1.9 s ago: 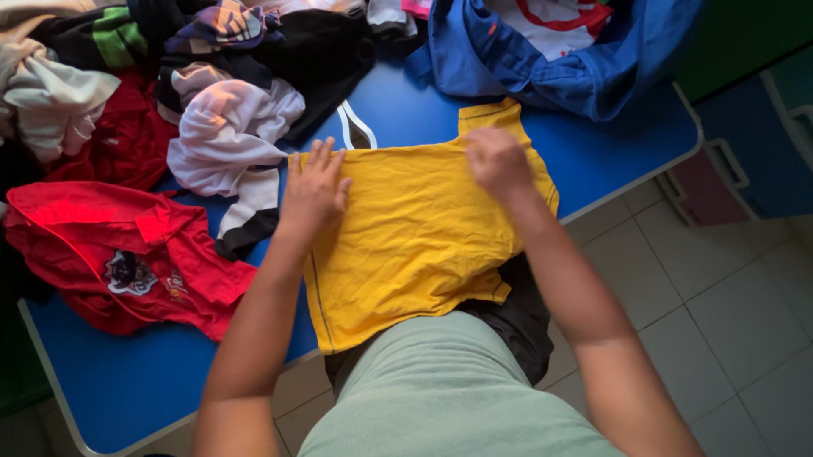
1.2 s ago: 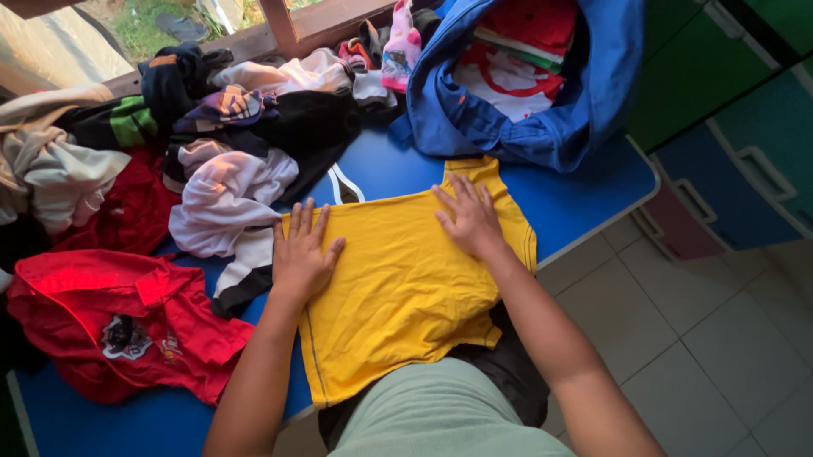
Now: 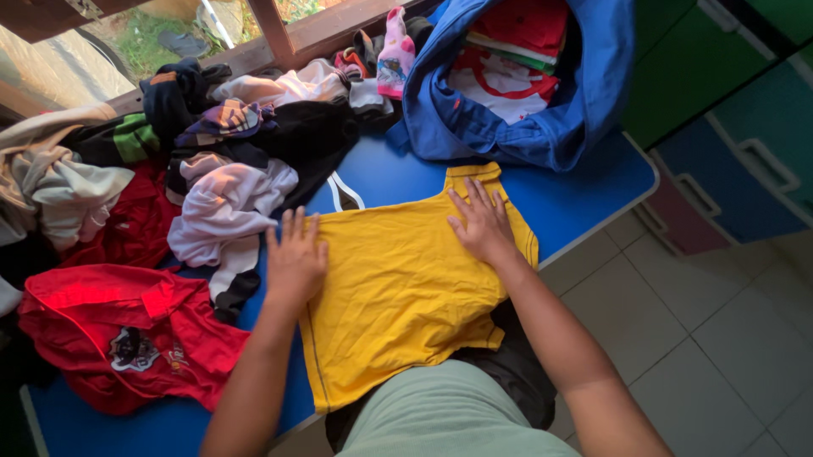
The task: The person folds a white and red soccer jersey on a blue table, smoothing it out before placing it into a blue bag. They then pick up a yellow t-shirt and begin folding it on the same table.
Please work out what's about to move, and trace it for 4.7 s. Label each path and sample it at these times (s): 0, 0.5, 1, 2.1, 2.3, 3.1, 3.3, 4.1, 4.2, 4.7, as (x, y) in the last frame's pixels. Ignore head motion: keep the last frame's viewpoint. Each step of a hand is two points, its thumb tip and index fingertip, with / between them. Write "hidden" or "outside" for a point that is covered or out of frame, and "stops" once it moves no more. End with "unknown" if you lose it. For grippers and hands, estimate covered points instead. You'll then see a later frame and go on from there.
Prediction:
yellow t-shirt: (400, 286) (400, 286) (400, 286) (400, 286) (400, 286) (403, 280) (402, 278) (403, 260) (403, 267) (407, 286)
left hand: (328, 244)/(316, 211) (376, 248)/(364, 213) (375, 251)/(361, 214) (375, 251)/(360, 216) (374, 253)/(359, 217) (325, 232)/(325, 215) (325, 231)/(322, 226) (305, 219)/(306, 216) (305, 230)/(306, 226) (313, 271)/(314, 263)
right hand: (450, 218)/(451, 189) (450, 217)/(452, 187) (450, 217)/(452, 188) (449, 218)/(451, 189) (449, 220)/(451, 191) (479, 196)/(482, 173) (480, 188)/(481, 179) (494, 174)/(495, 167) (493, 188)/(497, 182) (516, 256)/(497, 246)

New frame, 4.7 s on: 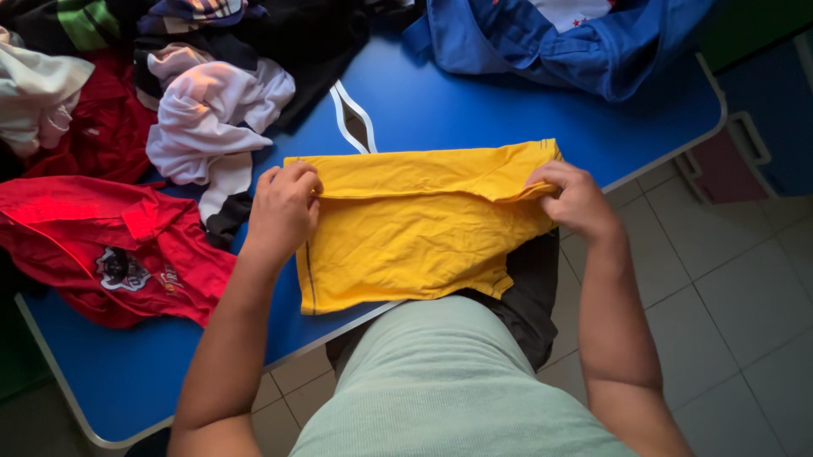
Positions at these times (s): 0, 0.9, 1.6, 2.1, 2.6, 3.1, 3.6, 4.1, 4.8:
left hand: (317, 198)/(317, 190) (377, 206)/(363, 156) (448, 201)/(442, 157) (449, 204)/(442, 158) (450, 207)/(440, 159) (450, 206)/(439, 157) (449, 207)/(434, 157) (365, 186)/(332, 148) (369, 205)/(341, 169)
right hand: (547, 198)/(528, 185) (488, 179)/(504, 139) (458, 184)/(463, 149) (459, 185)/(474, 147) (499, 174)/(544, 143) (545, 159)/(588, 131) (458, 181)/(479, 144) (460, 178)/(480, 140) (463, 176)/(481, 139)

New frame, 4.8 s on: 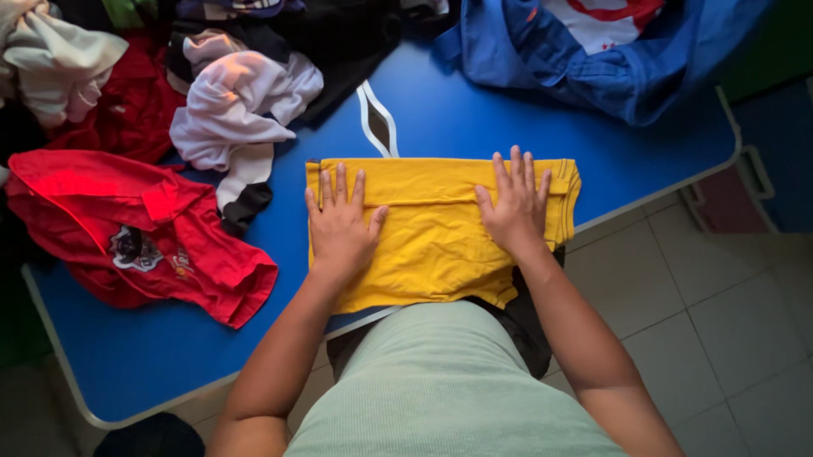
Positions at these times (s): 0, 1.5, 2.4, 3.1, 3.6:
yellow t-shirt: (436, 231) (437, 222) (443, 218) (422, 228) (422, 217)
left hand: (384, 208)/(360, 171) (355, 187)/(336, 160) (442, 188)/(439, 147) (379, 201)/(347, 144) (489, 230)/(503, 215)
right hand: (478, 188)/(498, 154) (479, 174)/(500, 140) (452, 196)/(466, 158) (528, 197)/(534, 173) (553, 206)/(538, 193)

